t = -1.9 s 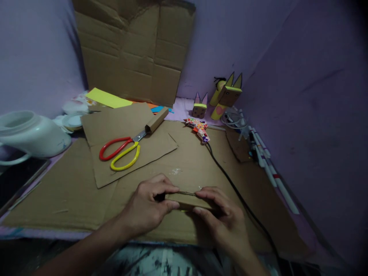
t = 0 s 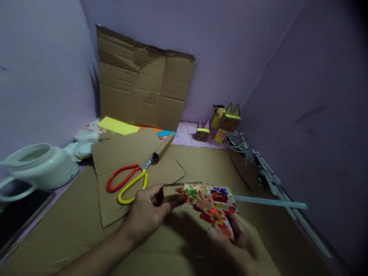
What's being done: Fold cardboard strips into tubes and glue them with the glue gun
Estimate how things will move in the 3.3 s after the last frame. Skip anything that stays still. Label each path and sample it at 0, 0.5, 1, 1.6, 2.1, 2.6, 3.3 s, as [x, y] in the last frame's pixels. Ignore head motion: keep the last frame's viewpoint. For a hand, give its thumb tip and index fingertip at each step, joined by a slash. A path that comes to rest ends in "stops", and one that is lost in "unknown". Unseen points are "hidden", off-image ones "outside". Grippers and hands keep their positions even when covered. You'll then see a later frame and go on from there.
colorful patterned glue gun: [212, 202] hidden hidden [204, 206] [211, 202] [216, 198] [223, 194]
left hand: [180, 201]/[177, 197] [174, 204]/[177, 199] [174, 205]/[177, 201] [173, 203]/[176, 199] stops

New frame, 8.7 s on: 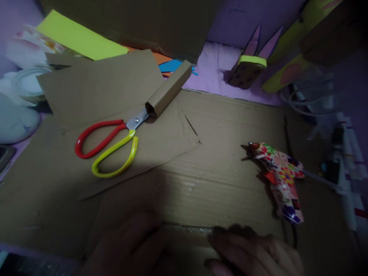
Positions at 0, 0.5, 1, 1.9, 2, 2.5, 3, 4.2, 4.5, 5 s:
folded cardboard tube: hidden hidden [198, 256] [202, 245] [202, 243] [200, 232] [199, 220] [200, 199] stops

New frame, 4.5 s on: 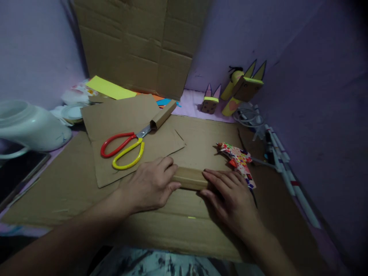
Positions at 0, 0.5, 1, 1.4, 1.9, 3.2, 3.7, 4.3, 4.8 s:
folded cardboard tube: [190, 179] [191, 179] [190, 181] [191, 184] [191, 187] [174, 182] [175, 160] [187, 180] [192, 182]
left hand: [177, 184]/[178, 171] [178, 184]/[184, 172] [178, 189]/[184, 177] [178, 191]/[184, 179] [175, 185]/[182, 179] [170, 161]/[159, 168] [164, 153]/[155, 154] [180, 190]/[181, 181] [198, 199]/[191, 195]
right hand: [203, 189]/[202, 174] [202, 189]/[198, 176] [203, 191]/[198, 178] [202, 194]/[197, 180] [204, 196]/[200, 185] [173, 195]/[170, 186] [198, 175]/[186, 171] [206, 172]/[197, 172] [196, 176]/[195, 177]

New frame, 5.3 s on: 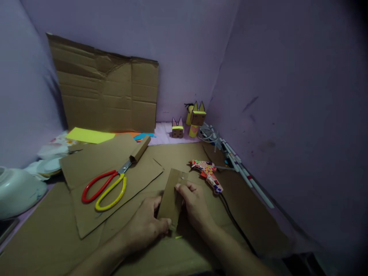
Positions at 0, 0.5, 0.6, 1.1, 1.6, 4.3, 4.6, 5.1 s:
folded cardboard tube: [172, 199] [174, 189] [172, 178] stops
folded cardboard tube: [140, 150] [140, 150] [140, 150] [143, 152] [140, 156] [174, 239] [193, 261] [192, 238]
left hand: [174, 222]/[174, 216] [173, 214]/[169, 212] [155, 182]/[152, 177] [143, 159]/[140, 149] [135, 159]/[131, 154] [153, 243]/[157, 219] [164, 240]/[164, 216] [179, 256]/[191, 239]
right hand: [176, 185]/[177, 194] [174, 184]/[170, 183] [174, 174]/[170, 177] [177, 171]/[175, 165] [152, 201]/[141, 192] [190, 238]/[182, 214] [198, 207]/[186, 198] [196, 222]/[192, 204]

